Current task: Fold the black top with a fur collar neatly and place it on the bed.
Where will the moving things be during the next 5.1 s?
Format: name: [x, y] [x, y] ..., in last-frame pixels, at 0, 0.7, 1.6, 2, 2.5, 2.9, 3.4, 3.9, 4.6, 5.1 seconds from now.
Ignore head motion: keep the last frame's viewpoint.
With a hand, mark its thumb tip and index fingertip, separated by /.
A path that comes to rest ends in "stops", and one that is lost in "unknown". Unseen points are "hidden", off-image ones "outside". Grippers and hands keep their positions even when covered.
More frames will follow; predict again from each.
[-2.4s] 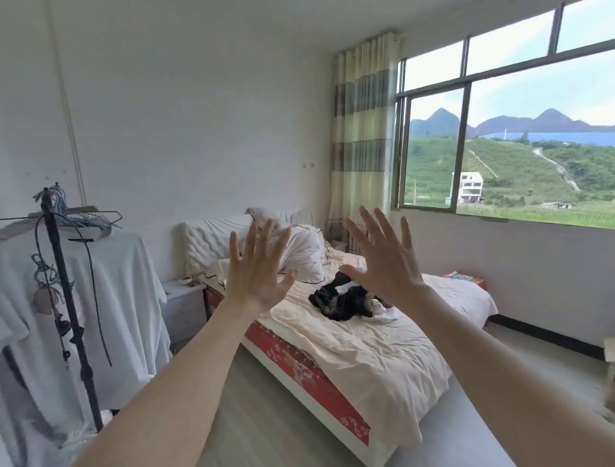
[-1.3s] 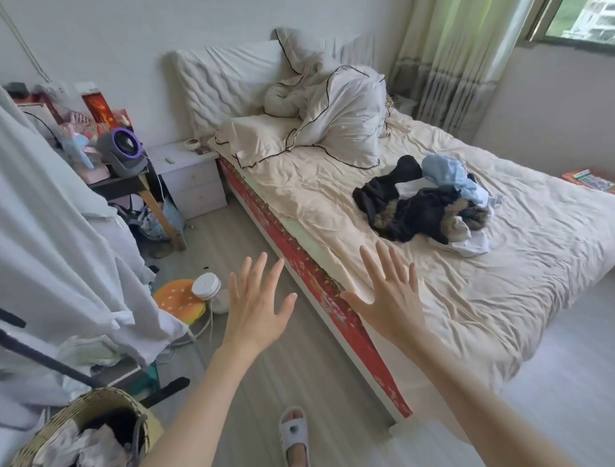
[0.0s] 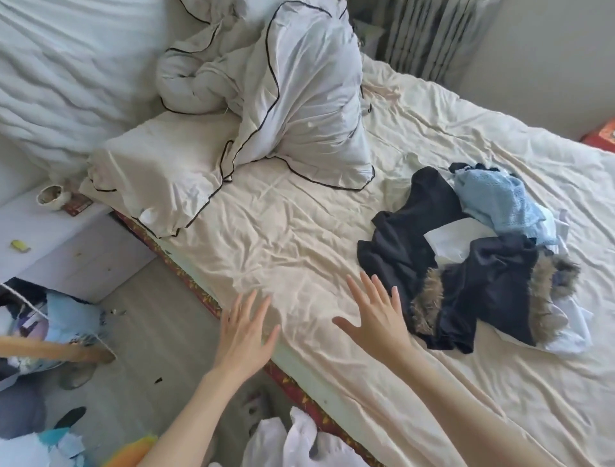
black top with fur collar: [492, 286] [492, 286] [492, 286] [492, 288] [450, 273] [388, 240] [283, 164] [265, 171] [258, 162] [258, 240]
black garment with button and white piping: [408, 231] [408, 231] [401, 248] [400, 249] [395, 250] stops
left hand: [277, 321]/[268, 288] [304, 260]/[310, 243] [369, 288]/[364, 279] [343, 276]/[337, 280] [373, 257]/[388, 246] [367, 164]/[379, 142] [296, 60]/[299, 48] [251, 57]/[244, 42] [246, 69]/[239, 57] [231, 257]/[230, 250]
right hand: [332, 314]/[349, 271] [364, 274]/[381, 261] [362, 328]/[361, 312] [428, 297]/[453, 298] [400, 267]/[396, 270] [384, 154]/[374, 156] [304, 29]/[301, 34] [263, 66]/[262, 65] [264, 51]/[253, 40] [302, 239]/[306, 250]

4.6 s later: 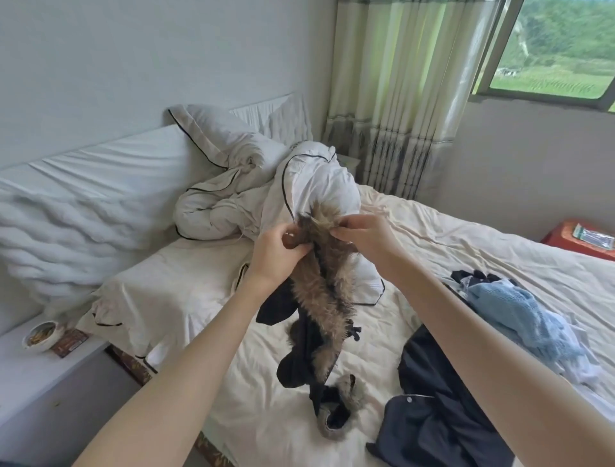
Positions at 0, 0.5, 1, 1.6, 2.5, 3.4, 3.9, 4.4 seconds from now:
black top with fur collar: [315, 318] [294, 383] [297, 397] [301, 383] [290, 390] [280, 402] [287, 308] [321, 258]
left hand: [311, 243]/[303, 232] [268, 416]/[264, 403] [312, 383]/[308, 358] [293, 371]/[301, 352] [271, 392]/[274, 360] [252, 376]/[248, 379] [238, 267]/[242, 263] [276, 240]/[283, 229]
right hand: [332, 232]/[328, 228] [347, 384]/[352, 397] [332, 387]/[340, 370] [320, 388]/[317, 381] [304, 409]/[304, 399] [292, 370]/[298, 372] [334, 258]/[328, 249] [350, 171]/[342, 163]

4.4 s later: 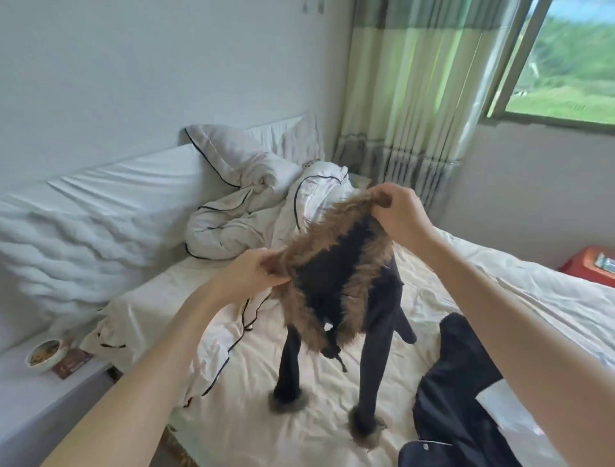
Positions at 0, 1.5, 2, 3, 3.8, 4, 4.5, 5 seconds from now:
black top with fur collar: [338, 299] [310, 348] [313, 351] [319, 342] [303, 345] [312, 353] [324, 418] outside
left hand: [291, 278]/[300, 270] [245, 241]/[244, 235] [266, 254]/[264, 245] [257, 230]/[259, 216] [223, 232]/[223, 222] [239, 254]/[242, 233] [240, 374]/[247, 360] outside
right hand: [372, 207]/[363, 198] [368, 312]/[352, 275] [390, 266]/[379, 260] [395, 263]/[399, 260] [380, 310]/[371, 274] [402, 267]/[396, 264] [409, 344]/[404, 349] outside

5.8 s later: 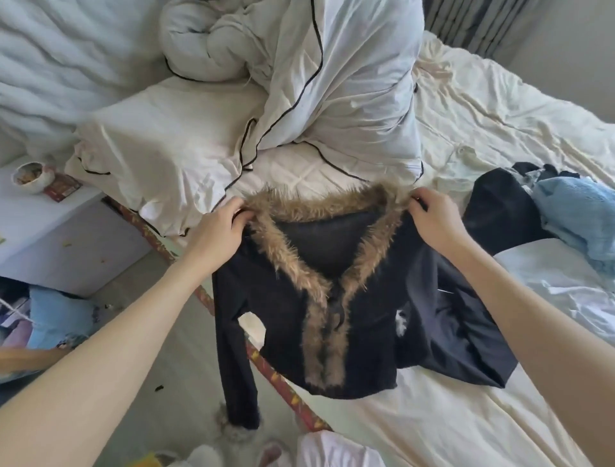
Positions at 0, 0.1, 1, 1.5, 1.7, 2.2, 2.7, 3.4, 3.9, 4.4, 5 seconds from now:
black top with fur collar: [325, 294] [326, 278] [317, 254] [312, 252] [313, 258] [307, 261] [288, 247] [313, 262] [312, 258] [315, 259] [317, 255]
left hand: [247, 208]/[249, 209] [255, 201]/[257, 203] [265, 189]/[261, 185] [232, 245]/[233, 249] [223, 252]/[223, 257] [199, 260]/[198, 263] [234, 220]/[233, 220] [247, 278]/[242, 277] [327, 264]/[330, 260] [342, 301]/[353, 290] [370, 319]/[373, 302]
right hand: [412, 199]/[404, 199] [396, 193]/[388, 193] [351, 184]/[352, 182] [274, 256]/[275, 241] [274, 271]/[274, 251] [273, 272]/[274, 251] [280, 266]/[281, 248] [304, 283]/[311, 263] [346, 273]/[333, 279] [366, 281]/[366, 285] [374, 281]/[372, 296]

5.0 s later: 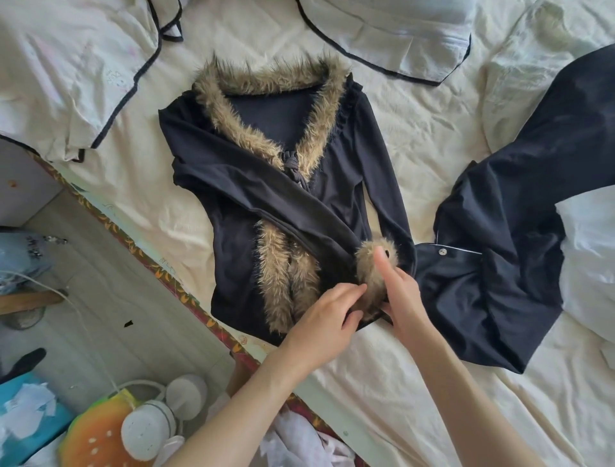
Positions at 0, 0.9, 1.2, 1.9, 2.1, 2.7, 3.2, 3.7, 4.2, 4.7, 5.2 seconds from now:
black top with fur collar: [286, 200] [286, 202] [281, 202] [279, 199] [275, 195] [278, 199] [282, 205] [286, 208] [297, 207] [298, 207] [292, 207]
left hand: [361, 307]/[368, 277] [244, 254]/[254, 243] [187, 221]/[189, 207] [173, 172]/[176, 176] [162, 171]/[166, 172] [167, 170]/[169, 173] [163, 177]/[153, 174] [332, 277]/[321, 241] [368, 267]/[364, 239] [342, 245]/[344, 245] [313, 279]/[315, 274]
right hand: [373, 247]/[367, 263] [377, 276]/[377, 286] [357, 221]/[364, 213] [188, 106]/[196, 115] [176, 91]/[177, 98] [204, 122]/[199, 114] [310, 266]/[310, 240] [400, 253]/[413, 250] [416, 212]/[412, 214] [387, 243]/[378, 237] [369, 263]/[361, 264]

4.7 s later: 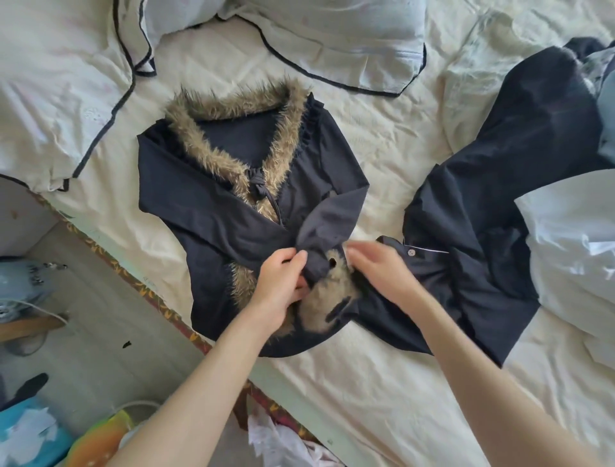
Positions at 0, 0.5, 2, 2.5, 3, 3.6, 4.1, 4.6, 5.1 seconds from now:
black top with fur collar: [261, 220] [257, 220] [252, 214] [254, 218] [260, 218] [265, 212] [264, 220] [254, 213] [247, 214]
left hand: [304, 253]/[308, 253] [280, 287]/[282, 283] [240, 203]/[237, 216] [296, 177]/[296, 168] [303, 134]/[287, 136] [304, 104]/[299, 105] [324, 126]/[316, 115] [279, 239]/[271, 234] [220, 229]/[224, 229]
right hand: [348, 248]/[342, 244] [337, 269]/[330, 271] [315, 173]/[310, 174] [319, 165]/[310, 172] [320, 177]/[329, 180] [333, 171]/[326, 169] [330, 174]/[334, 182] [288, 222]/[286, 221] [280, 233]/[276, 231]

